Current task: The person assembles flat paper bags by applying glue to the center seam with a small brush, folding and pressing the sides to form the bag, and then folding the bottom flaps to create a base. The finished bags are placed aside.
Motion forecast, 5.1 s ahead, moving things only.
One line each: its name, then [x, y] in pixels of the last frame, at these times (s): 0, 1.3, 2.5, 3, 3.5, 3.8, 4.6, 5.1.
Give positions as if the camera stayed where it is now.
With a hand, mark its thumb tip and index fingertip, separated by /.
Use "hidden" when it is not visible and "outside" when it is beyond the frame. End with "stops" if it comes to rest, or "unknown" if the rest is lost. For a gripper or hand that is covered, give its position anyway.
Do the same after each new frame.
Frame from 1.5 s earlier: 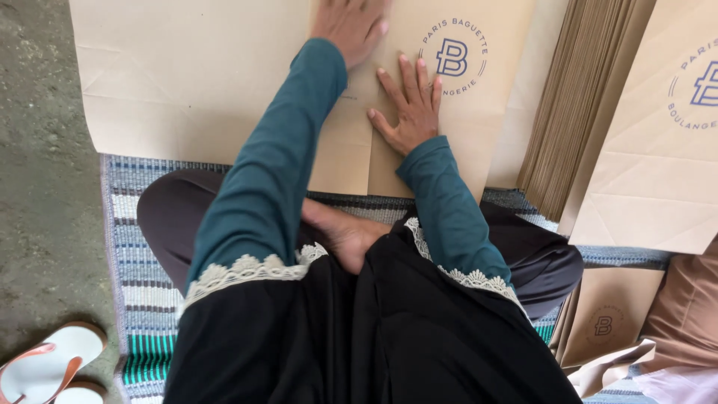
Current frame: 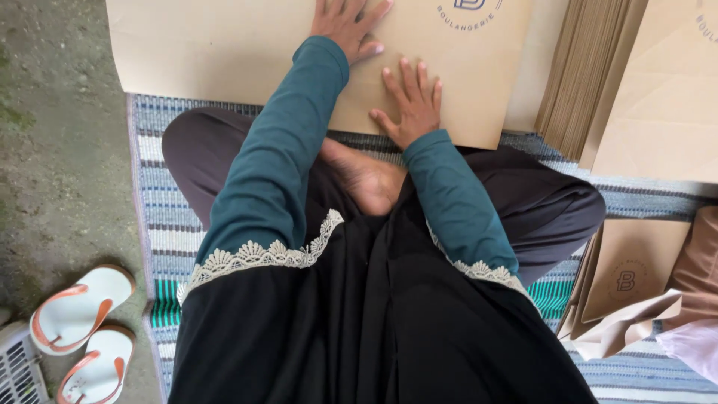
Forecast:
brown Paris Baguette paper bag: [421, 39] [423, 53] [426, 48] [428, 13] [426, 12] [422, 14] stops
left hand: [380, 44]/[388, 1] [383, 93]/[391, 45] [379, 111]/[392, 50] [376, 111]/[387, 42] [376, 112]/[380, 36] stops
right hand: [371, 112]/[384, 69] [380, 108]/[391, 69] [388, 118]/[387, 105] [388, 67]/[392, 37] [384, 41]/[394, 0] [383, 87]/[386, 59] [385, 70]/[388, 42] [384, 46]/[391, 12]

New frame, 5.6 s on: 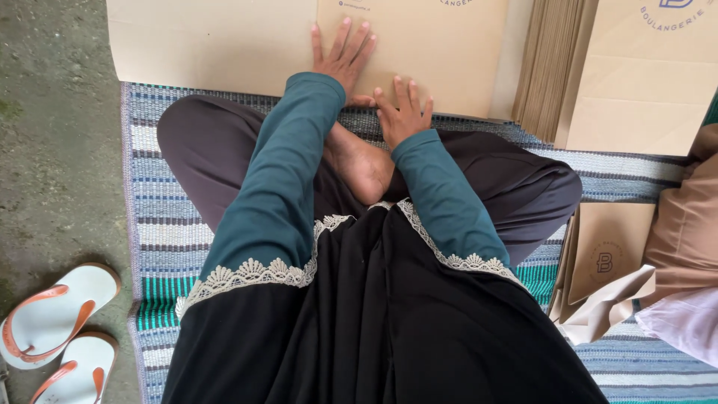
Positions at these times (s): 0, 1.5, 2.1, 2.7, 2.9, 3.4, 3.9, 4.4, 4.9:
brown Paris Baguette paper bag: [411, 25] outside outside [571, 7] outside [387, 20] [393, 23] [389, 36] [390, 43]
left hand: [372, 103]/[373, 36] [370, 104]/[381, 51] [361, 112]/[376, 76] [340, 49]/[345, 10] outside [283, 20]/outside outside/[268, 10] outside [358, 22]/[313, 39]
right hand: [380, 109]/[377, 89] [377, 115]/[374, 94] [457, 88]/[476, 78] [578, 161]/[576, 146] [500, 158]/[481, 150] [467, 109]/[478, 93] [474, 94]/[478, 95] [502, 91]/[505, 93] [446, 113]/[509, 28]

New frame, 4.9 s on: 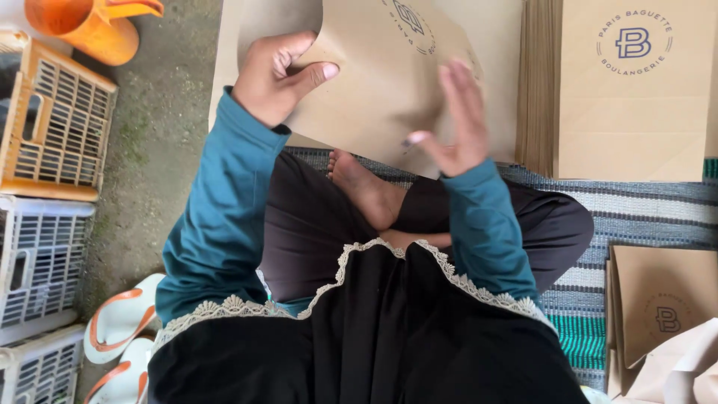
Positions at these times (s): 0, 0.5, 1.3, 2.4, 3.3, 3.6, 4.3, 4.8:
brown Paris Baguette paper bag: [365, 81] [363, 75] [348, 112] [354, 110] [322, 99] [331, 84] [335, 83] [355, 98]
left hand: [338, 67]/[313, 77] [342, 68]/[309, 78] [368, 41]/[406, 39] [366, 69]/[363, 80] [362, 66]/[370, 77] [356, 67]/[377, 80] [344, 65]/[368, 75] [384, 65]/[385, 70]
right hand: [417, 130]/[452, 70] [378, 122]/[408, 61] [394, 105]/[422, 121] [421, 108]/[430, 107] [455, 113]/[463, 113] [455, 111]/[468, 87] [505, 105]/[505, 109] [459, 78]/[452, 76]

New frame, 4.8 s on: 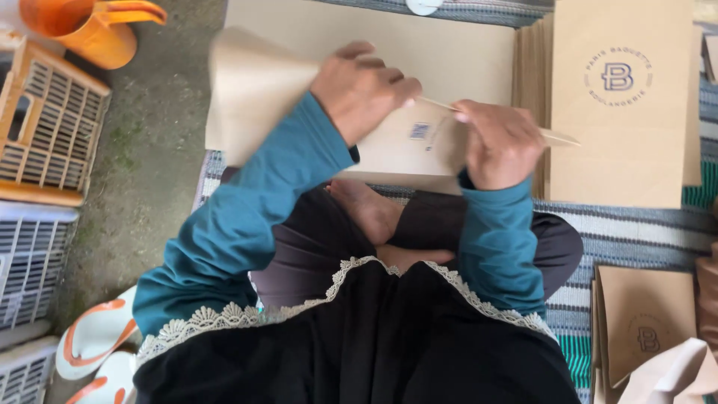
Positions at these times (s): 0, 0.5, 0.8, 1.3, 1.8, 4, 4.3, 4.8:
brown Paris Baguette paper bag: [365, 118] [383, 117] [388, 125] [390, 134] [388, 132] [357, 97] [399, 71] [402, 92]
left hand: [394, 88]/[396, 93] [346, 60]/[333, 64] [356, 46]/[342, 65] [363, 81]/[348, 57] [369, 97]/[363, 70] unknown
right hand: [467, 105]/[461, 102] [496, 110]/[489, 113] [481, 114]/[484, 96] [439, 104]/[439, 104] [454, 109]/[450, 108] [430, 93]/[435, 92] [459, 63]/[468, 46] [424, 130]/[430, 126]

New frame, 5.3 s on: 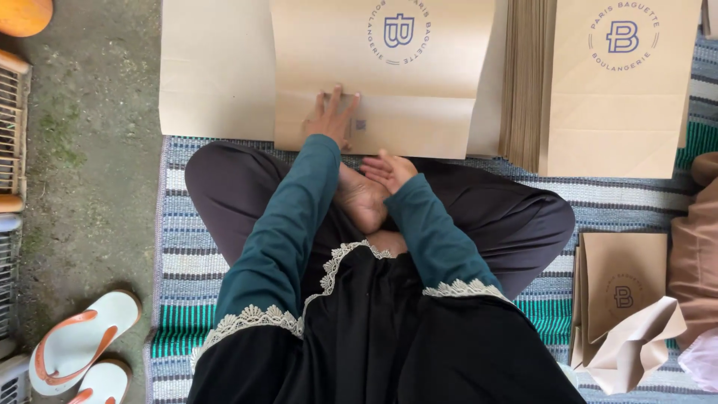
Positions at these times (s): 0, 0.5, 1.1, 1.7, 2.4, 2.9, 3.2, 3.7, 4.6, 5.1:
brown Paris Baguette paper bag: [379, 65] [374, 70] [372, 65] [371, 59] [370, 71] [370, 68] [371, 68] [369, 65] [370, 62] [364, 57]
left hand: [347, 148]/[358, 95] [355, 130]/[354, 103] [369, 60]/[368, 26] [382, 16]/outside [347, 19]/outside [311, 1]/outside [313, 0]/outside outside outside [358, 5]/outside
right hand: [378, 151]/[376, 152] [362, 122]/[366, 93] [359, 122]/[371, 89] [367, 108]/[371, 85] [400, 11]/outside [434, 9]/outside [362, 9]/outside [393, 7]/outside [413, 57]/[430, 30] [367, 145]/[371, 115]

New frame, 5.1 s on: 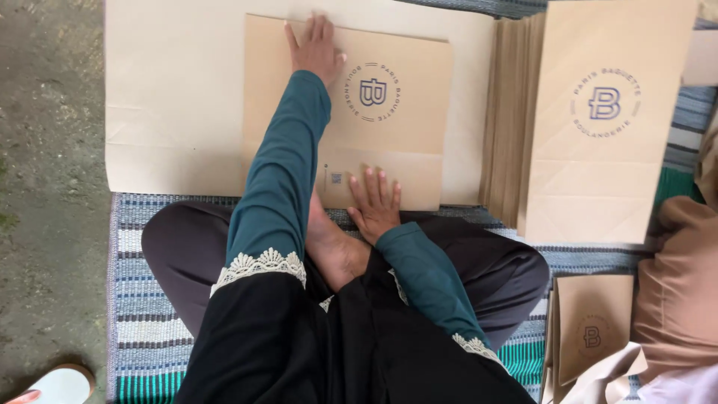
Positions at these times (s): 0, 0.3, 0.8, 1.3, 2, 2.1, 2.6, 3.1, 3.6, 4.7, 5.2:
brown Paris Baguette paper bag: [346, 112] [347, 112] [424, 136] [303, 195] [266, 146] [274, 145] [303, 158] [329, 153] [354, 141] [350, 121] [350, 123]
left hand: [340, 52]/[326, 17] [344, 34]/[336, 31] [217, 192]/[190, 210] [202, 257]/[200, 235] [211, 195]/[215, 145] [215, 185]/[234, 146] [225, 186]/[258, 157] [243, 183]/[243, 154] [285, 176]/[267, 181] [279, 117]/[280, 117] [261, 99]/[256, 106]
right hand: [348, 209]/[353, 178] [353, 207]/[353, 179] [479, 201]/[471, 158] [491, 215]/[498, 202] [338, 235]/[347, 190] [333, 248]/[341, 200] [397, 221]/[410, 186] [423, 167]/[465, 130] [438, 116]/[447, 113] [316, 165]/[306, 140] [316, 166]/[304, 142]

